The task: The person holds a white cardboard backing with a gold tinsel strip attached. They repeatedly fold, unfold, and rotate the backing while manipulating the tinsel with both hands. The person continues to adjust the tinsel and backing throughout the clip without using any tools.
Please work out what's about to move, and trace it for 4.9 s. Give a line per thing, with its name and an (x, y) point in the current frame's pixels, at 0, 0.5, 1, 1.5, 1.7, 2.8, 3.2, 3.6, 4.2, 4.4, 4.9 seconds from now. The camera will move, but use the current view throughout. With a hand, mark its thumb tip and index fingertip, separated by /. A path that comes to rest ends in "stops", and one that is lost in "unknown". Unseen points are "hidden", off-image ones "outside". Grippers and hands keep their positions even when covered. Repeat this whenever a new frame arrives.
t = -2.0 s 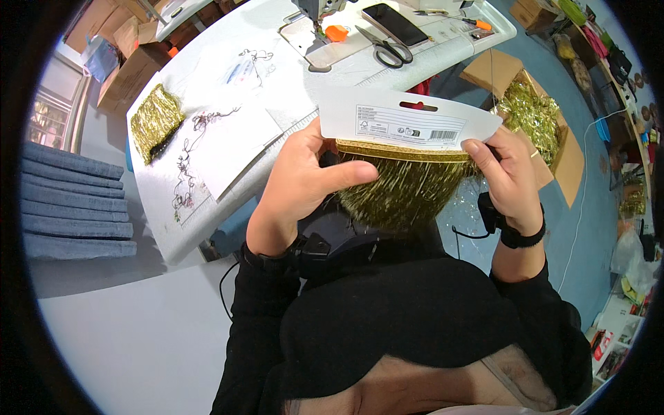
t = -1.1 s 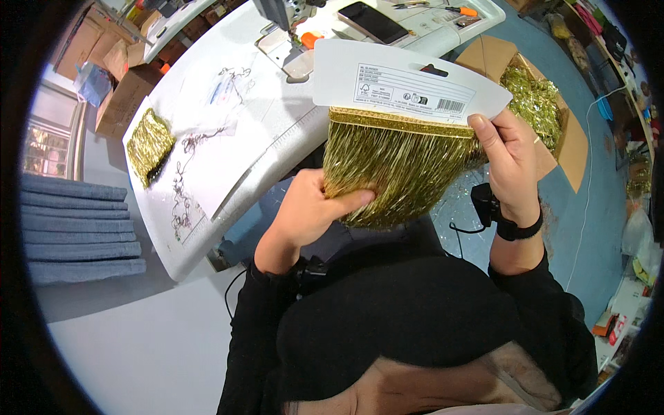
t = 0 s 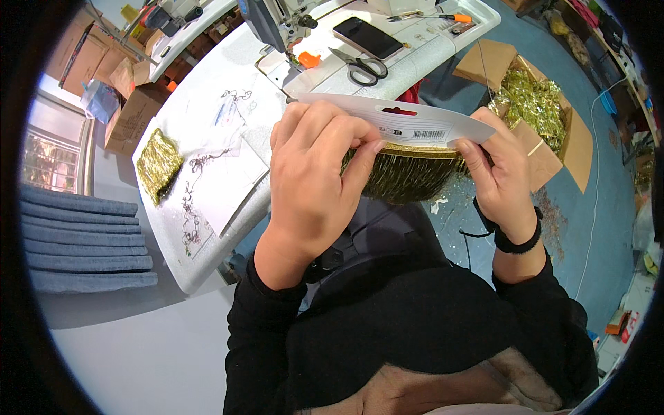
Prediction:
white cardboard backing wrapped with gold tinsel: (403, 148) (399, 150) (473, 100) (499, 86) (484, 87) (397, 134) (387, 131) (406, 152) (401, 140) (405, 135) (398, 124)
left hand: (367, 145)/(365, 139) (331, 130)/(321, 133) (220, 120)/(233, 115) (441, 148)/(435, 138) (424, 88)/(408, 67) (403, 147)/(392, 113) (389, 146)/(374, 121) (409, 162)/(401, 140) (404, 148)/(393, 128) (404, 152)/(396, 130) (383, 138)/(382, 116)
right hand: (458, 141)/(457, 136) (457, 143)/(456, 139) (516, 107)/(515, 105) (542, 105)/(537, 94) (532, 103)/(526, 91) (464, 127)/(459, 117) (449, 122)/(459, 138) (438, 113)/(445, 125) (420, 153)/(425, 144) (425, 150)/(427, 137) (416, 160)/(418, 145)

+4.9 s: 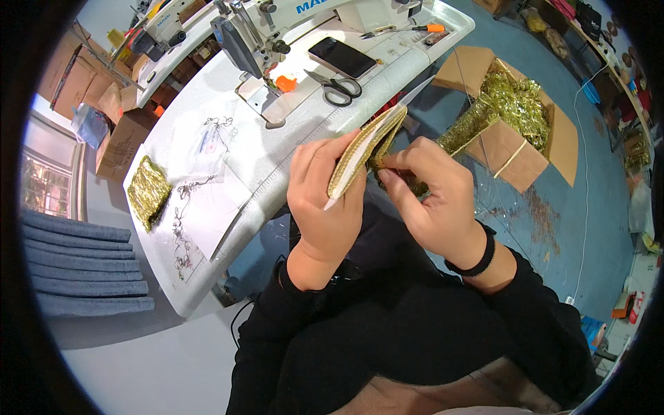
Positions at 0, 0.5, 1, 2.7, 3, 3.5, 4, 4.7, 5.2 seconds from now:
white cardboard backing wrapped with gold tinsel: (368, 143) (358, 140) (366, 146) (380, 145) (386, 136) (400, 137) (376, 184) (370, 202) (384, 231)
left hand: (355, 158)/(352, 136) (347, 156)/(337, 142) (357, 162)/(349, 137) (367, 165)/(362, 126) (389, 170)/(362, 119) (393, 197)/(373, 122) (351, 184)/(337, 133) (355, 222)/(346, 191) (351, 286)/(360, 221)
right hand: (388, 177)/(388, 163) (385, 174)/(392, 176) (382, 179)/(404, 183) (377, 183)/(383, 160) (379, 179)/(391, 157) (410, 156)/(412, 144) (422, 187)/(411, 170) (425, 217)/(432, 186) (435, 222)/(454, 199)

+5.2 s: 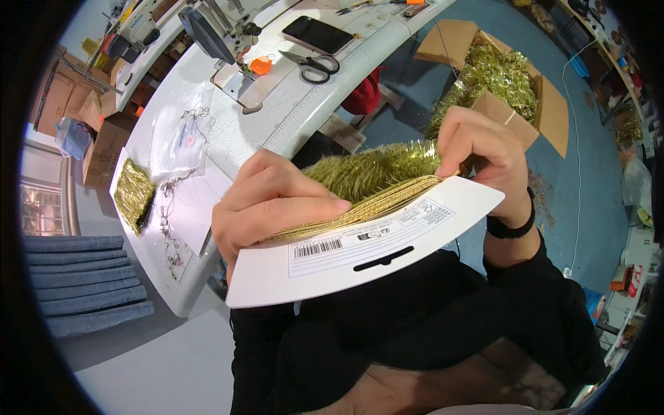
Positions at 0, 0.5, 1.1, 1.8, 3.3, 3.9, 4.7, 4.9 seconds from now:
white cardboard backing wrapped with gold tinsel: (368, 211) (365, 219) (363, 211) (360, 203) (346, 147) (362, 134) (365, 128) (368, 132)
left hand: (335, 274)/(341, 201) (328, 281)/(335, 214) (335, 276)/(339, 201) (270, 318)/(323, 192) (341, 154)/(323, 140) (356, 154)/(351, 135) (352, 161)/(342, 143) (364, 169)/(355, 142)
right hand: (424, 197)/(443, 171) (438, 200)/(454, 182) (445, 193)/(459, 181) (441, 190)/(451, 181) (372, 159)/(380, 148) (382, 157)/(384, 149) (362, 165)/(367, 158) (371, 158)/(378, 153)

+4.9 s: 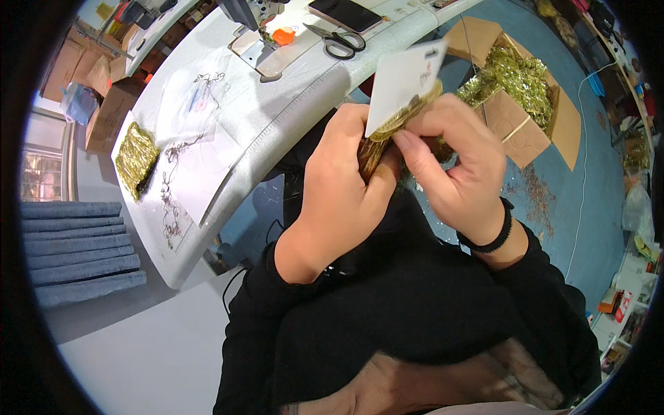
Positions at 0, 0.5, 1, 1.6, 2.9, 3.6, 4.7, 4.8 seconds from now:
white cardboard backing wrapped with gold tinsel: (399, 109) (413, 83) (390, 118) (362, 205) (365, 209) (366, 212) (369, 162) (365, 151)
left hand: (389, 148)/(384, 118) (391, 134)/(386, 97) (335, 139)/(300, 81) (352, 237)/(350, 187) (325, 286)/(333, 203) (330, 279)/(336, 197) (356, 191)/(340, 148) (348, 174)/(336, 136)
right hand: (400, 136)/(408, 132) (390, 124)/(420, 119) (445, 155)/(455, 146) (431, 216)/(426, 182) (436, 192)/(447, 175) (447, 200)/(458, 190) (432, 126)/(455, 129) (425, 112)/(444, 118)

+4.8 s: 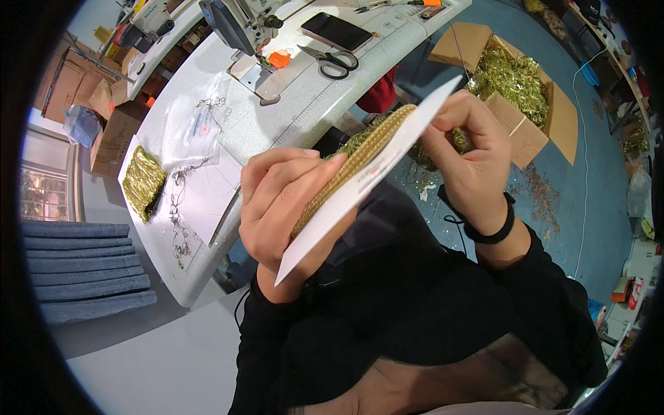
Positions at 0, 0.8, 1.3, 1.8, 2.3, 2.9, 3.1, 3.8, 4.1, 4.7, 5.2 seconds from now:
white cardboard backing wrapped with gold tinsel: (361, 168) (357, 147) (363, 134) (367, 131) (377, 116) (374, 135) (351, 182) (346, 198) (356, 191) (370, 199) (365, 206)
left hand: (347, 191)/(333, 157) (358, 163)/(343, 144) (352, 156)/(347, 127) (352, 162)/(356, 126) (375, 146)/(353, 112) (349, 163)/(289, 108) (326, 180)/(297, 129) (306, 219)/(253, 140) (305, 215)/(285, 171) (316, 234)/(314, 197) (309, 227)/(302, 199)
right hand: (415, 127)/(433, 131) (376, 169)/(378, 153) (375, 161)/(374, 152) (360, 176)/(372, 154) (358, 167)/(373, 145) (430, 138)/(426, 142) (426, 156)/(422, 156) (406, 159)/(400, 154) (415, 155)/(398, 142) (423, 158)/(403, 148) (432, 151)/(418, 148)

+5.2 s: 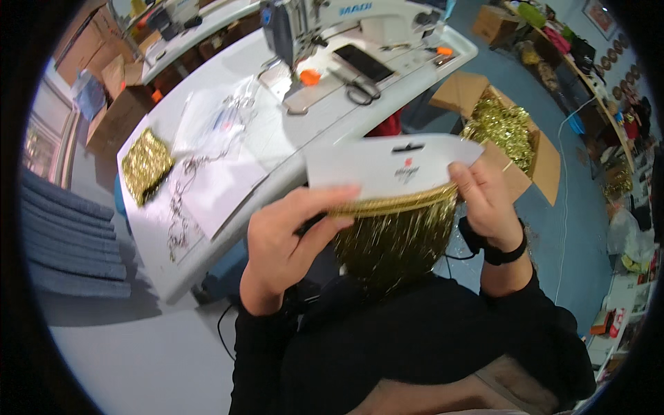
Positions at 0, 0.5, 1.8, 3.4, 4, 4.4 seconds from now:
white cardboard backing wrapped with gold tinsel: (394, 205) (365, 202) (370, 194) (372, 153) (376, 145) (385, 138)
left hand: (343, 220)/(347, 190) (364, 219)/(348, 175) (362, 207)/(359, 171) (358, 172)/(355, 139) (364, 168)/(353, 130) (399, 191)/(366, 132)
right hand: (450, 167)/(436, 166) (425, 165)/(422, 163) (412, 165)/(426, 167) (384, 182)/(384, 167) (363, 204)/(381, 173) (417, 146)/(405, 141)

